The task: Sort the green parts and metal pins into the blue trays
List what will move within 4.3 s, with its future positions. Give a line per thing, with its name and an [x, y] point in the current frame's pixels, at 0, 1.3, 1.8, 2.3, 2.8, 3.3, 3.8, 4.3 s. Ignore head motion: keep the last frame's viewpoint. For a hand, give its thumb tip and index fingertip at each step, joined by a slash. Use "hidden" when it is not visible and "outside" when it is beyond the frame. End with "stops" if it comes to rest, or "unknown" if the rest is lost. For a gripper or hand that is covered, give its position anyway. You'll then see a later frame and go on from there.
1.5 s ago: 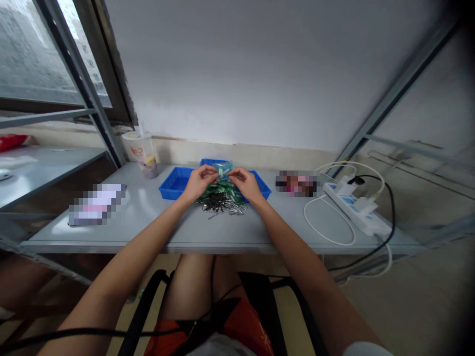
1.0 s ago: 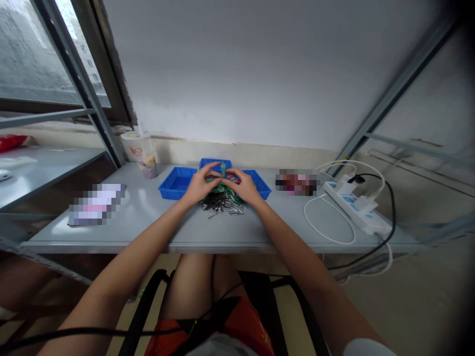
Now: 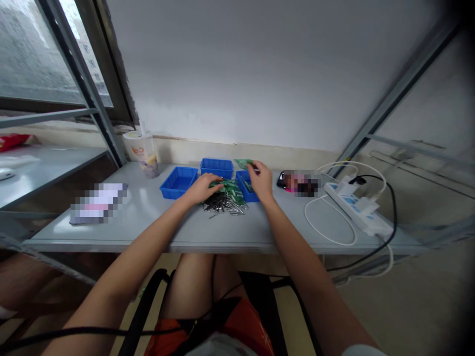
left hand: [224, 186]/[225, 182] [212, 174]/[216, 173] [217, 171]/[218, 169] [220, 173]/[220, 171] [226, 181]/[227, 180] [226, 182]/[226, 178] [225, 182]/[223, 183] [224, 183]/[223, 182]
right hand: [249, 165]/[245, 164] [236, 177]/[232, 175] [231, 181]/[227, 180] [227, 181]/[226, 181] [228, 181]/[227, 177] [228, 181]/[226, 176] [228, 181]/[226, 177] [230, 178]/[229, 174]

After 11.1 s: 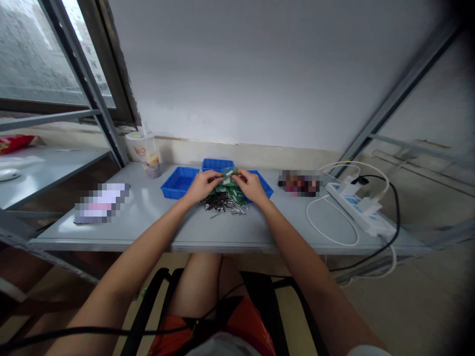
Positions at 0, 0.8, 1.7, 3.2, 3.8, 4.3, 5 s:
right hand: [233, 177]/[234, 181] [233, 178]/[232, 176] [233, 177]/[232, 174] [227, 181]/[224, 177] [232, 177]/[229, 179] [228, 180]/[230, 178] [232, 177]/[233, 167]

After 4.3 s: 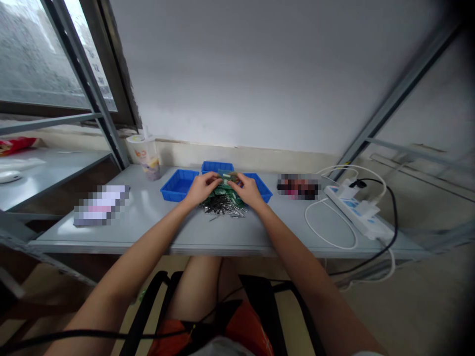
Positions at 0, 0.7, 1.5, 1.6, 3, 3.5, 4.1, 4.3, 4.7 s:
right hand: [228, 183]/[229, 181] [231, 180]/[232, 170] [231, 181]/[228, 178] [230, 181]/[228, 177] [227, 183]/[226, 177] [227, 182]/[228, 180] stops

